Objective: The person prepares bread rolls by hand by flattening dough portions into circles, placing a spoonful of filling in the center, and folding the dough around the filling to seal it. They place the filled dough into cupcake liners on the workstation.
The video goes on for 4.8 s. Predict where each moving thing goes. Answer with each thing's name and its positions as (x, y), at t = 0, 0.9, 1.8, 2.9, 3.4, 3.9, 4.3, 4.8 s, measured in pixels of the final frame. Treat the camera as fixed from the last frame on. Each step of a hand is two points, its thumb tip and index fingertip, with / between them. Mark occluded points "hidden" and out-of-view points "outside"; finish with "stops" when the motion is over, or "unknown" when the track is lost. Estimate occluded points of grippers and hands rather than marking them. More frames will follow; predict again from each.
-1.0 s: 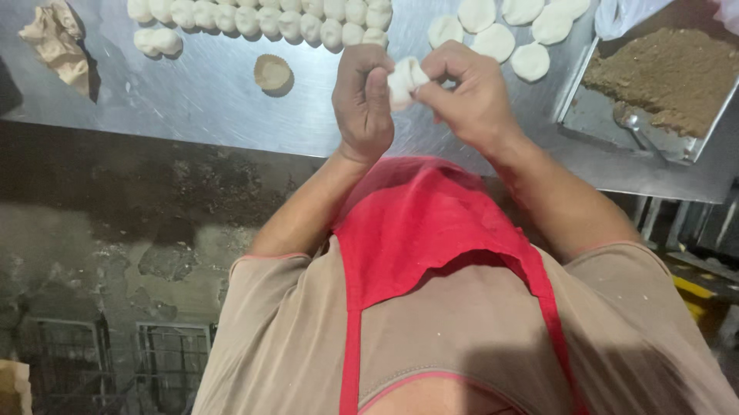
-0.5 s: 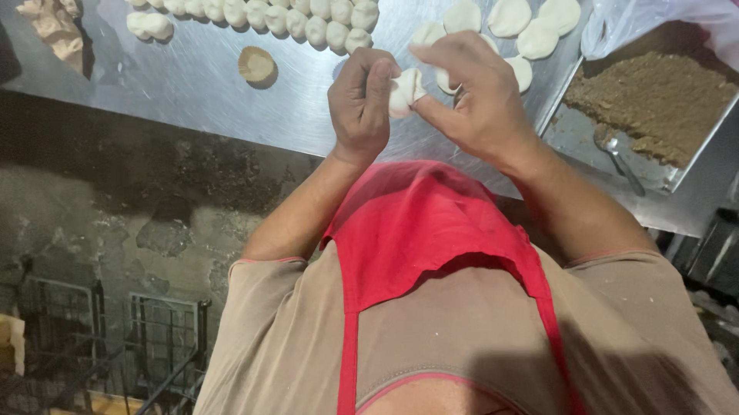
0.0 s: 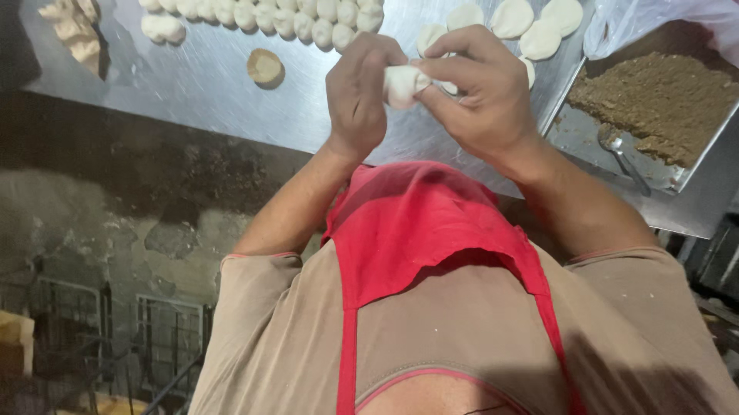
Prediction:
filled white dough bun: (404, 86) (403, 102) (401, 98) (372, 92) (297, 74) (370, 93) (379, 91) (374, 111)
white paper cupcake liner: hidden hidden hidden hidden hidden (360, 92) (360, 92) (376, 111)
left hand: (380, 59)/(395, 62) (392, 138)/(391, 78) (428, 97)/(405, 80) (354, 97)/(354, 67) (324, 89)/(293, 59) (256, 103)/(248, 84) (264, 116)/(272, 107) (363, 73)/(400, 88)
right hand: (428, 91)/(423, 70) (434, 106)/(428, 75) (440, 112)/(447, 103) (395, 93)/(391, 70) (319, 76)/(307, 50) (382, 93)/(382, 87) (388, 86)/(388, 84) (381, 107)/(384, 97)

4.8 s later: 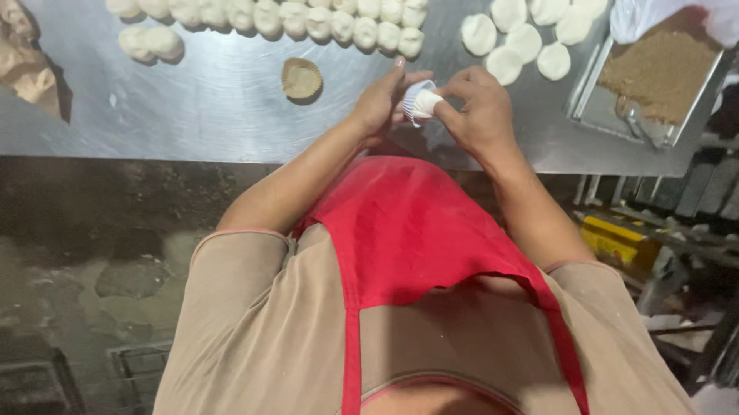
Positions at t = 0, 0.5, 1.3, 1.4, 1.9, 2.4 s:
filled white dough bun: (426, 104) (430, 87) (459, 79) (460, 74) (439, 75) outside
white paper cupcake liner: (417, 101) (420, 84) (455, 80) (456, 74) (434, 75) outside
left hand: (398, 60)/(430, 73) (406, 49)/(417, 50) (452, 45)/(454, 28) (444, 43)/(449, 28) (431, 43)/(448, 40) (398, 18)/(404, 13)
right hand: (435, 100)/(437, 89) (451, 85)/(451, 75) (476, 73)/(473, 58) (475, 68)/(472, 51) (466, 76)/(459, 66) outside

